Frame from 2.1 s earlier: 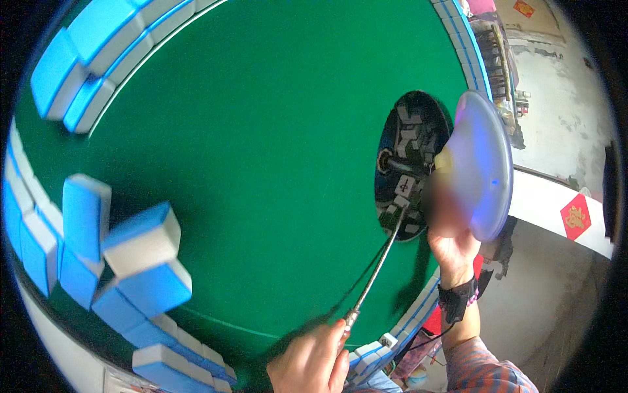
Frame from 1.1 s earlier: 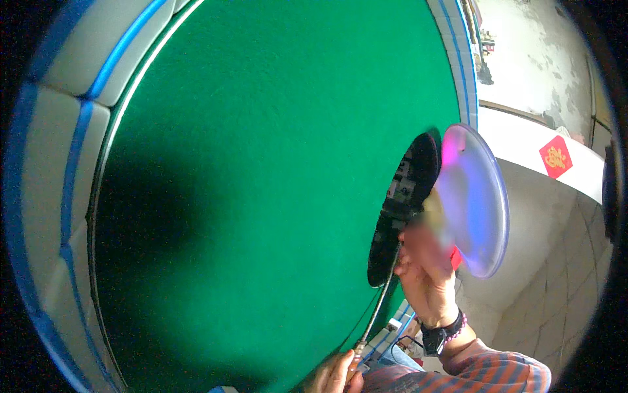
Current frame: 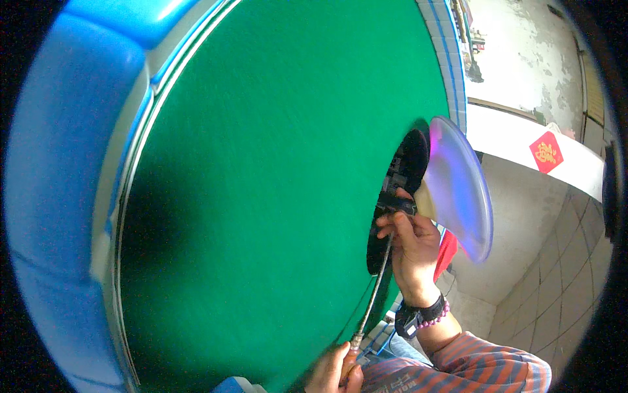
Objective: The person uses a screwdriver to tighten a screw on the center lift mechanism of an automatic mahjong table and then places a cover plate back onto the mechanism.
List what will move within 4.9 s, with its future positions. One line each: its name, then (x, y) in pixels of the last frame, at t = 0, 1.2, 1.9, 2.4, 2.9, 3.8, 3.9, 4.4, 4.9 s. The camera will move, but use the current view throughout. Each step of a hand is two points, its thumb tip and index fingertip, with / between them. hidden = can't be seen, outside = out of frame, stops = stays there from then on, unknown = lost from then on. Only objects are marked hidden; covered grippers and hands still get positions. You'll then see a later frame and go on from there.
long screwdriver with wooden handle: (364, 320) (362, 327) (367, 313) (373, 313) (372, 310) (368, 314) (366, 316) (360, 314) (339, 348)
left hand: (354, 362)/(345, 345) (357, 350)/(349, 337) (358, 348)/(350, 335) (359, 351)/(354, 338) (362, 354)/(355, 335) (355, 344)/(347, 326) (357, 346)/(347, 328) (348, 346)/(348, 332) (326, 371)/(324, 362)
right hand: (398, 212)/(393, 199) (386, 213)/(380, 198) (387, 230)/(376, 216) (385, 233)/(374, 223) (386, 238)/(373, 225) (381, 217)/(369, 211) (380, 217)/(370, 212) (377, 219)/(369, 202) (376, 219)/(365, 206)

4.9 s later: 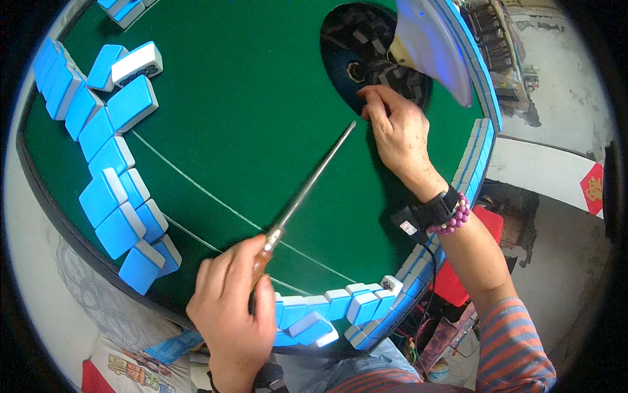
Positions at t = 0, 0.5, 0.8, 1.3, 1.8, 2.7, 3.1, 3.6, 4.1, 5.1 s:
long screwdriver with wooden handle: (286, 219) (270, 238) (270, 238) (270, 238) (284, 224) (288, 229) (351, 164) (353, 172) (355, 172) (367, 169)
round illuminated control panel cover: (434, 43) (434, 43) (434, 43) (434, 43) (434, 43) (405, 39) (405, 42) (414, 44) (415, 48) (418, 52)
left hand: (258, 279)/(258, 242) outside unknown
right hand: (371, 94)/(366, 95) (375, 93)/(369, 99) (374, 93)/(368, 100) (375, 95)/(368, 102) (379, 105)/(373, 101) (488, 68)/(433, 50) (463, 52)/(418, 49) (455, 59)/(427, 52) (455, 66)/(426, 56) (456, 72)/(425, 64)

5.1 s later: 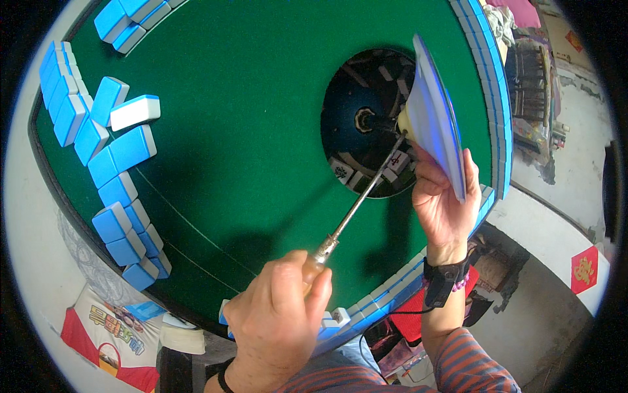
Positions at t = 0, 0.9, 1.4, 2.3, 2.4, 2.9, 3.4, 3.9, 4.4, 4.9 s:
long screwdriver with wooden handle: (341, 227) (362, 225) (351, 219) (354, 210) (354, 211) (357, 214) stops
round illuminated control panel cover: (436, 118) (439, 124) (442, 124) (450, 123) stops
left hand: (324, 275)/(305, 259) (331, 286)/(336, 243) (313, 267)/(287, 244) (319, 252)/(304, 264) (318, 255)/(297, 254) (326, 260)/(299, 259) (323, 257)/(291, 253) (331, 259)/(298, 251) (325, 251)/(293, 241) (324, 257)/(295, 243)
right hand: (470, 150)/(439, 133) (469, 158)/(440, 143) (475, 157)/(446, 142) (480, 161)/(446, 137) (479, 159)/(447, 137) (479, 160)/(445, 137) (483, 155)/(447, 138) (479, 159)/(450, 134) stops

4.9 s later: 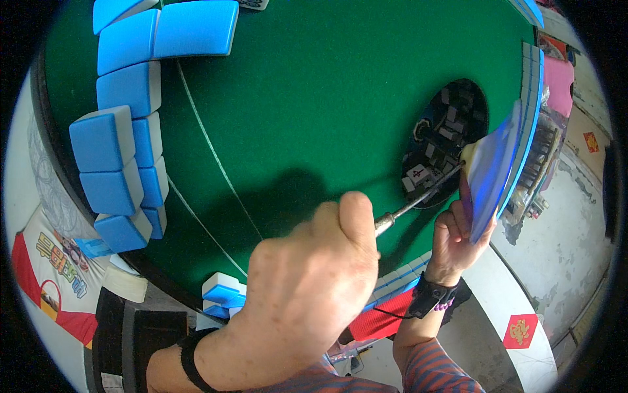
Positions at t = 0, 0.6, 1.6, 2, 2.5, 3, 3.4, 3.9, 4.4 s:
left hand: (361, 252)/(348, 232) (368, 250)/(348, 239) (363, 259)/(346, 246) (367, 259)/(346, 243) (362, 255)/(350, 239) (364, 252)/(350, 235) (366, 257)/(353, 236) (369, 253)/(349, 234) (372, 249)/(350, 246)

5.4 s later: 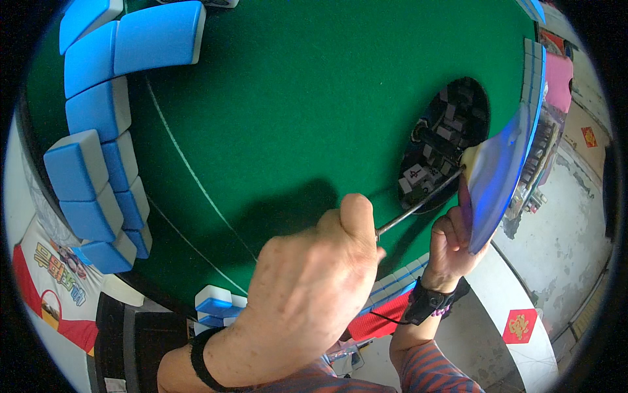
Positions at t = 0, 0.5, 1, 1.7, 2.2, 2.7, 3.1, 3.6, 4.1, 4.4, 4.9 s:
long screwdriver with wooden handle: (381, 231) (384, 232) (313, 236) (361, 252) (374, 255) (377, 259) (381, 260) (408, 272) (443, 270) (446, 267) (450, 259)
left hand: (370, 249)/(350, 241) (371, 244)/(346, 252) (277, 272)/(291, 228) (327, 290)/(347, 249) (338, 304)/(362, 258) (335, 307)/(361, 270) (339, 312)/(364, 277) (362, 342)/(384, 316) (405, 341)/(445, 314) (407, 347)/(427, 319) (424, 352)/(403, 325)
right hand: (491, 212)/(482, 176) (497, 210)/(478, 181) (487, 208)/(474, 170) (458, 236)/(445, 209) (445, 194)/(423, 182) (447, 191)/(424, 186) (447, 192)/(429, 185) (459, 192)/(444, 183) (458, 182)/(450, 178) stops

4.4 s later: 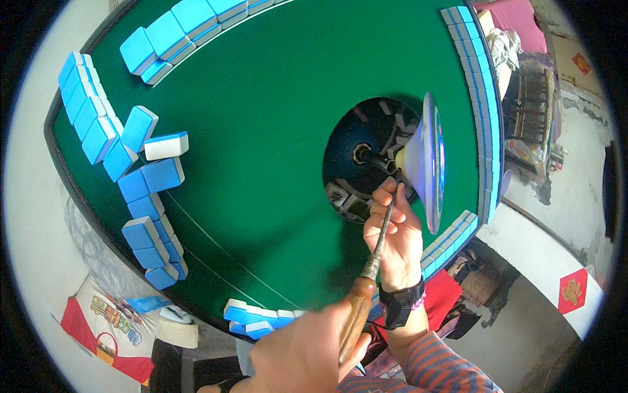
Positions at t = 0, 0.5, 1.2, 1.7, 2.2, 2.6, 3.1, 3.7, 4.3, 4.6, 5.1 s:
long screwdriver with wooden handle: (374, 259) (371, 253) (358, 254) (349, 248) (350, 246) (350, 249) (352, 250) (352, 248) (348, 251) (343, 252) (341, 253)
left hand: (361, 330)/(347, 300) (370, 333)/(328, 304) (346, 323)/(319, 300) (338, 312)/(303, 287) (328, 312)/(295, 283) (323, 312)/(289, 291) (319, 310)/(294, 289) (329, 313)/(299, 281) (332, 303)/(306, 279) (334, 296)/(308, 284) (325, 293)/(303, 272)

